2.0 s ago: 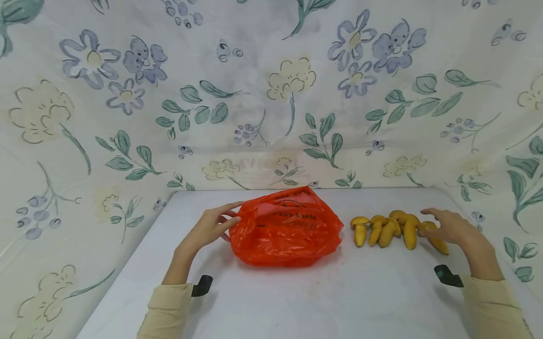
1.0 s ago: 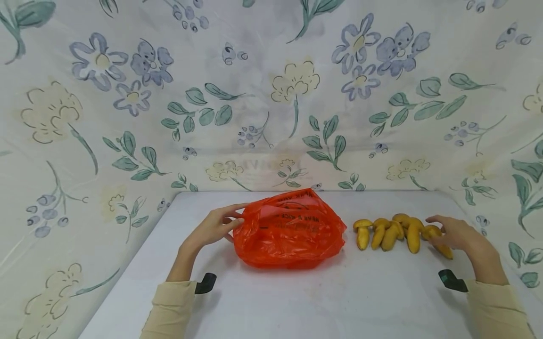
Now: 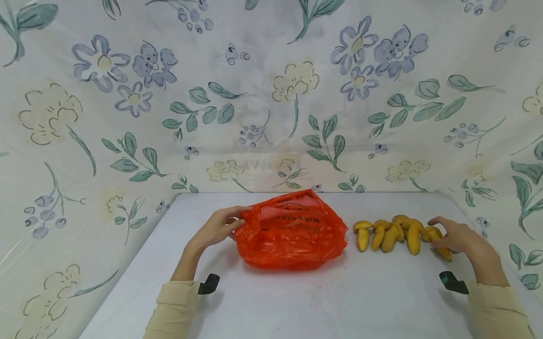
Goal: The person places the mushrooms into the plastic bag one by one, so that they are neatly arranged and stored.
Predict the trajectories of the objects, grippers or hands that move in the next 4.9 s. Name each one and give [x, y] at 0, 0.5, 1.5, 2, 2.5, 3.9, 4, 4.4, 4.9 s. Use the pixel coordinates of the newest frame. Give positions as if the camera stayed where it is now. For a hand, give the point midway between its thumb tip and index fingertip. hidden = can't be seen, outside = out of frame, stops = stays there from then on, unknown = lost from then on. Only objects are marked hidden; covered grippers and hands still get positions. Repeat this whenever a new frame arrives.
small yellow mushroom: [438, 241] [438, 241] [439, 231] [428, 222] [412, 215] [374, 209] [370, 209] [358, 209] [354, 209]
large yellow mushroom: [413, 236] [413, 236] [413, 236] [413, 236] [433, 246] [458, 265] stops
right hand: [414, 233] [415, 234] [418, 223] [408, 216] [391, 209] [352, 204] [349, 203] [339, 203] [336, 204]

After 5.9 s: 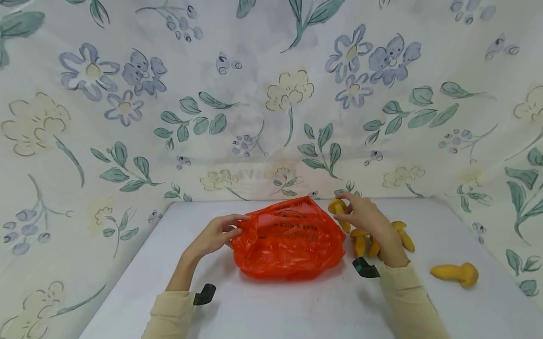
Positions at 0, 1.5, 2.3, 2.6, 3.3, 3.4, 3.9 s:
small yellow mushroom: [339, 214] [318, 216] [303, 222] [300, 225] [297, 227] [295, 228] [281, 234]
right hand: [321, 207] [298, 211] [284, 217] [280, 219] [278, 221] [276, 222] [264, 226]

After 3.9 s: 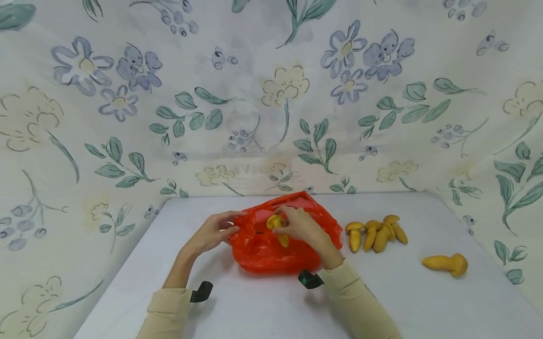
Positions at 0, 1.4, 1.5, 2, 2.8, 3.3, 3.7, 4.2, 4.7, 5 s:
small yellow mushroom: [277, 229] [269, 237] [269, 236] [268, 239] stops
right hand: [261, 221] [252, 227] [252, 227] [252, 231] [253, 234] [254, 230] [259, 226] [267, 221] [276, 219] [287, 215]

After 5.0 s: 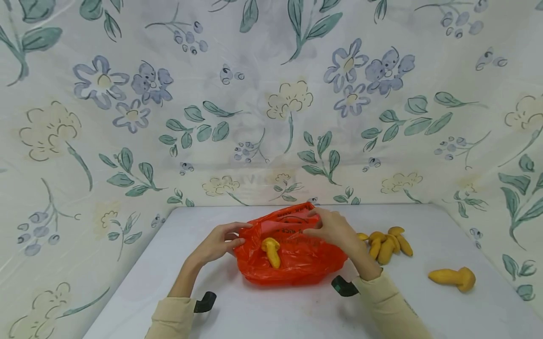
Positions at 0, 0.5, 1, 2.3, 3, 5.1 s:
right hand: [291, 224] [306, 221] [324, 223] [377, 234] [408, 242] [427, 275]

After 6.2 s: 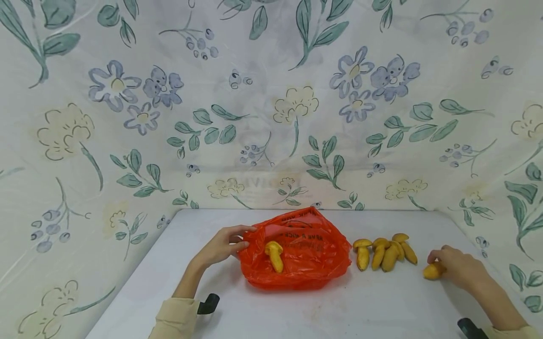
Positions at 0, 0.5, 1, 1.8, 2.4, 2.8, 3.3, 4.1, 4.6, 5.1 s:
large yellow mushroom: [438, 269] [436, 269] [436, 266] [436, 259] [435, 258] stops
right hand: [417, 267] [412, 265] [411, 265] [416, 252] [416, 253] [414, 251] stops

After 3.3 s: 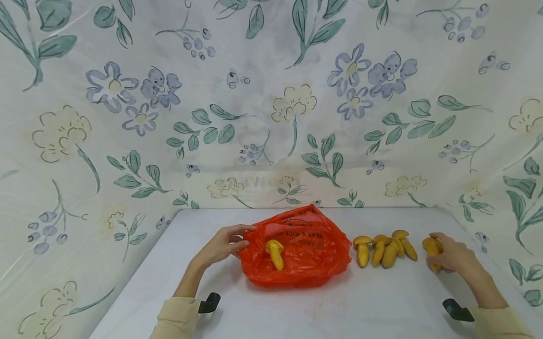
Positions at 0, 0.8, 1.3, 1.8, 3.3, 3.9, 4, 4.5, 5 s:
large yellow mushroom: [433, 252] [433, 252] [433, 252] [433, 251] [431, 244] [415, 235] [411, 235] [398, 229] [384, 226]
left hand: [242, 235] [242, 234] [242, 234] [242, 234] [241, 234] [242, 233] [242, 232] [246, 224] [247, 224]
right hand: [413, 247] [413, 246] [413, 246] [413, 245] [411, 239] [395, 230] [392, 229] [378, 224] [363, 220]

